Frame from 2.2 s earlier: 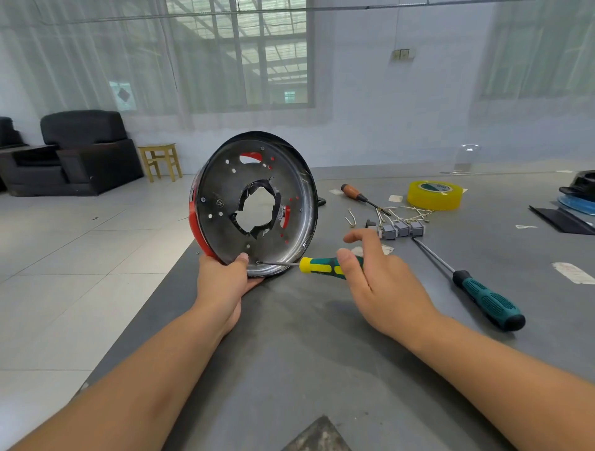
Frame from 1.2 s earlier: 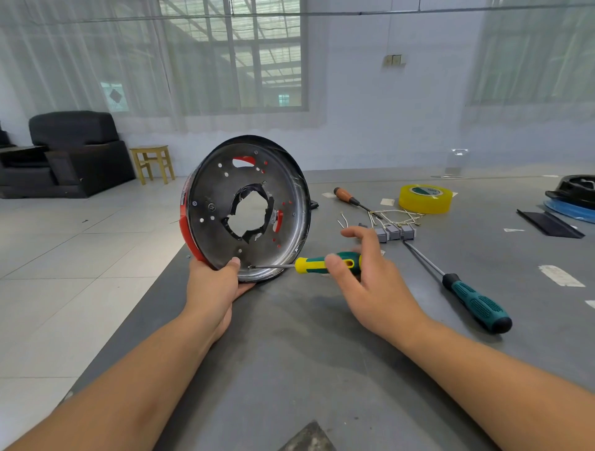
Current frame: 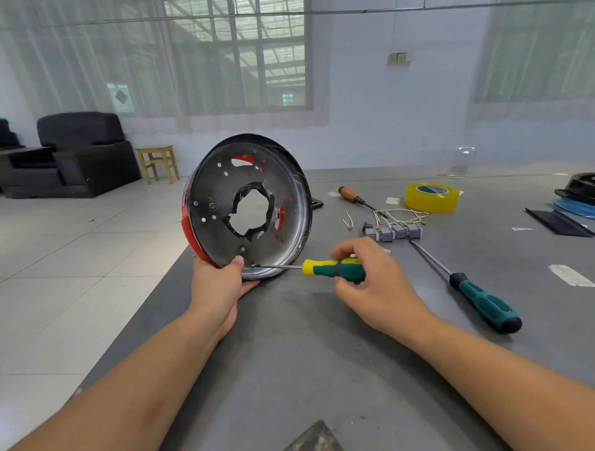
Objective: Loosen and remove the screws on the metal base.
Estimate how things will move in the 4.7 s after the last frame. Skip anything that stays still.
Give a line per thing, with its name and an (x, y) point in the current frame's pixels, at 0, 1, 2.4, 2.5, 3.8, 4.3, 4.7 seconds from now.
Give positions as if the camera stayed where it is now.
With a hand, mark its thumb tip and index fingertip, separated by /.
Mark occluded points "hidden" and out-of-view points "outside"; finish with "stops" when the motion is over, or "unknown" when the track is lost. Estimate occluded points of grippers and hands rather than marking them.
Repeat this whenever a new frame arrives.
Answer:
round metal base with red housing: (247, 206) (248, 207) (266, 243) stops
yellow and green screwdriver: (316, 268) (328, 272) (343, 256) (343, 256) (350, 255) (348, 258) (395, 216)
left hand: (240, 259)/(228, 246) (241, 259)/(228, 249) (223, 223)/(194, 218) (249, 229)/(250, 211) (313, 268)/(320, 250) (314, 275)/(311, 250) (293, 283)/(289, 254)
right hand: (339, 278)/(333, 258) (343, 287)/(341, 266) (356, 271)/(352, 252) (356, 271)/(353, 252) (316, 263)/(323, 269) (318, 267)/(320, 269) (373, 233)/(374, 234)

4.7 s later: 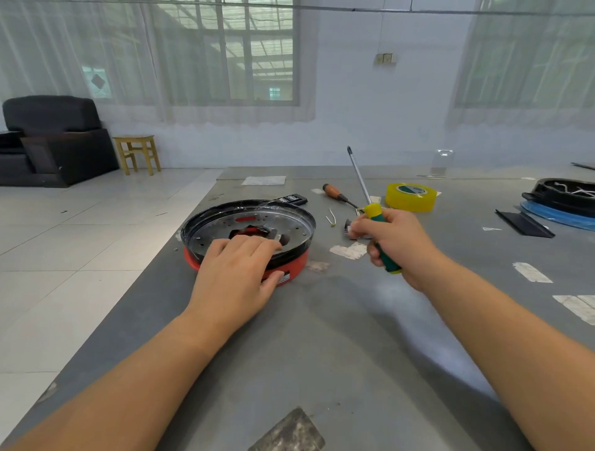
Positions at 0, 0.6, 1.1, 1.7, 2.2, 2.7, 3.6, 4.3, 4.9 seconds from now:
round metal base with red housing: (248, 237) (248, 237) (248, 237) (248, 237) (247, 231) (263, 206) (259, 199) (237, 198) (240, 204)
yellow and green screwdriver: (375, 214) (418, 221) (416, 223) (413, 186) (333, 235) (329, 241) (336, 237) (340, 234) (308, 285)
left hand: (275, 277)/(272, 249) (276, 269)/(267, 259) (275, 270)/(268, 259) (271, 270)/(265, 263) (265, 273)/(264, 266) (255, 260)/(230, 201) (242, 254)/(237, 234) (245, 257)/(228, 242) (232, 253)/(218, 244)
right hand: (353, 230)/(354, 231) (406, 231)/(413, 233) (405, 236)/(408, 236) (395, 190)/(395, 199) (299, 228)/(312, 239) (302, 237)/(301, 235) (301, 243)/(308, 238) (328, 234)/(324, 238) (312, 288)/(306, 275)

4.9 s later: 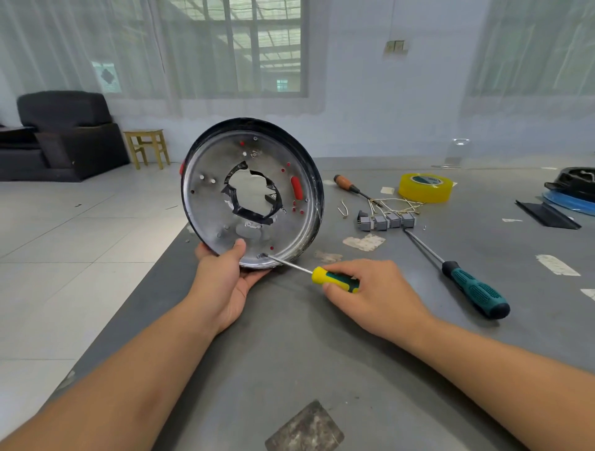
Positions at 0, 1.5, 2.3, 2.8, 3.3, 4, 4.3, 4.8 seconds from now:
round metal base with red housing: (252, 193) (267, 189) (251, 191) stops
yellow and green screwdriver: (323, 276) (321, 283) (314, 253) (309, 256) (314, 254) stops
right hand: (327, 280)/(321, 266) (321, 281)/(314, 294) (325, 248)/(335, 236) (329, 263)/(330, 235) (340, 238)/(343, 223) (344, 230)/(349, 220) (344, 232)/(352, 227) (342, 265)/(343, 233)

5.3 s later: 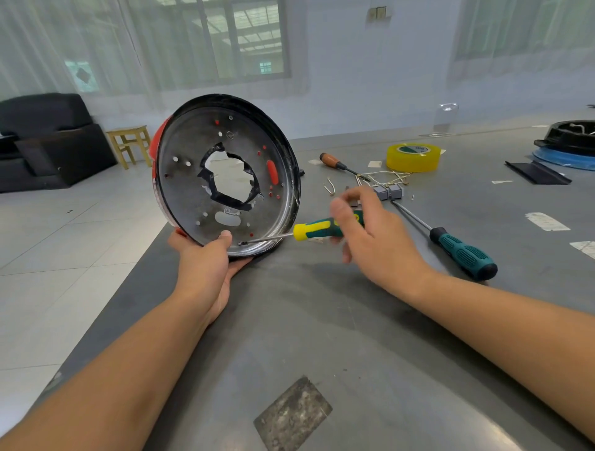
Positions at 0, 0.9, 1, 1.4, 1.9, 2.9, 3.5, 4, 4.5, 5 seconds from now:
round metal base with red housing: (226, 176) (228, 176) (231, 175) (231, 176) (254, 176) (258, 173) (258, 175) (271, 171) stops
yellow and green screwdriver: (305, 231) (312, 241) (314, 243) (322, 238) (289, 225) (264, 232) (409, 140) (433, 177) (422, 179) (424, 180)
left hand: (227, 236)/(202, 220) (229, 235)/(203, 220) (230, 234)/(204, 219) (229, 233)/(204, 218) (238, 225)/(220, 218) (240, 224)/(221, 219) (240, 220)/(221, 214) (255, 211)/(236, 210) stops
right hand: (332, 203)/(334, 207) (337, 247)/(318, 226) (340, 250)/(318, 230) (344, 251)/(328, 236) (277, 234)/(308, 252) (261, 245)/(273, 251) (393, 168)/(394, 171) (425, 189)/(428, 193) (413, 193)/(421, 194) (419, 195)/(424, 193)

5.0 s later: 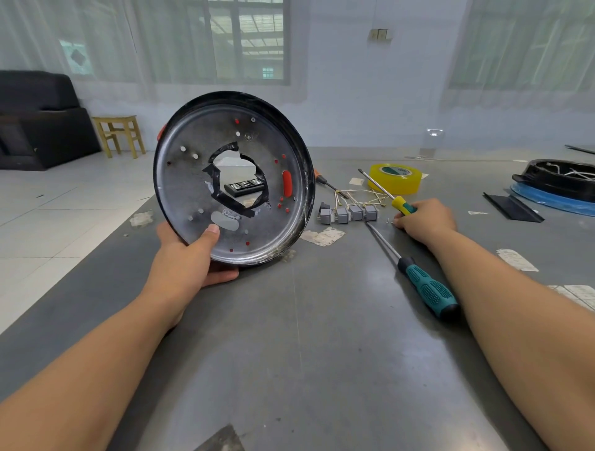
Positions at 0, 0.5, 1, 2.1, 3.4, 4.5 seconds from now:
round metal base with red housing: (234, 179) (233, 180) (219, 185) (196, 173) (210, 166) (213, 171)
yellow and green screwdriver: (400, 204) (415, 191) (338, 187) (286, 247) (276, 274) (271, 272)
left hand: (214, 224)/(198, 219) (212, 224)/(194, 220) (152, 196)/(183, 215) (203, 243)/(186, 222) (202, 237)/(192, 223) (202, 237)/(185, 224)
right hand: (394, 219)/(399, 218) (403, 203)/(407, 210) (304, 187)/(308, 215) (286, 257)/(287, 250) (278, 273)/(276, 280) (268, 277)/(269, 252)

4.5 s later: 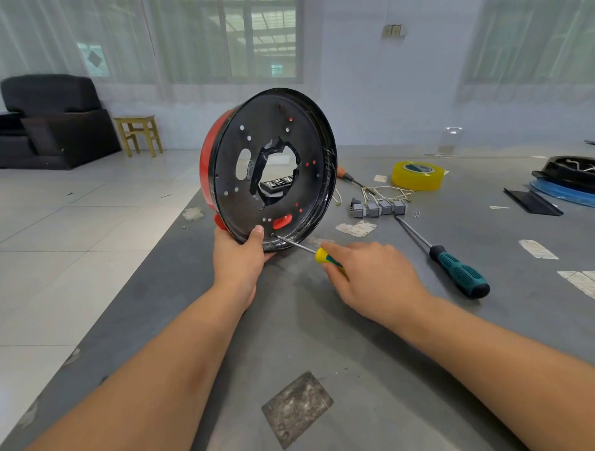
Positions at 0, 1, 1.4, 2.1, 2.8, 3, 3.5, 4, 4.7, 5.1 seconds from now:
round metal base with red housing: (269, 170) (262, 178) (265, 179) (265, 179) (263, 179) (265, 179) (263, 178) (260, 177) (257, 177) (264, 176)
yellow and green screwdriver: (324, 256) (323, 239) (332, 240) (332, 237) (329, 237) (331, 239) (332, 241) (333, 241) (345, 247) (338, 270)
left hand: (258, 228)/(245, 216) (253, 235)/(243, 227) (255, 234)/(244, 227) (256, 232)/(242, 226) (255, 233)/(242, 226) (255, 233)/(242, 226) (254, 230)/(239, 226) (252, 231)/(239, 227) (252, 232)/(238, 228) (256, 230)/(242, 223)
right hand: (323, 260)/(320, 240) (340, 235)/(342, 219) (366, 218)/(363, 210) (362, 237)/(364, 217) (352, 245)/(363, 220) (361, 231)/(360, 217) (362, 224)/(363, 210) (354, 249)/(350, 231) (367, 260)/(361, 240) (364, 276)/(351, 259)

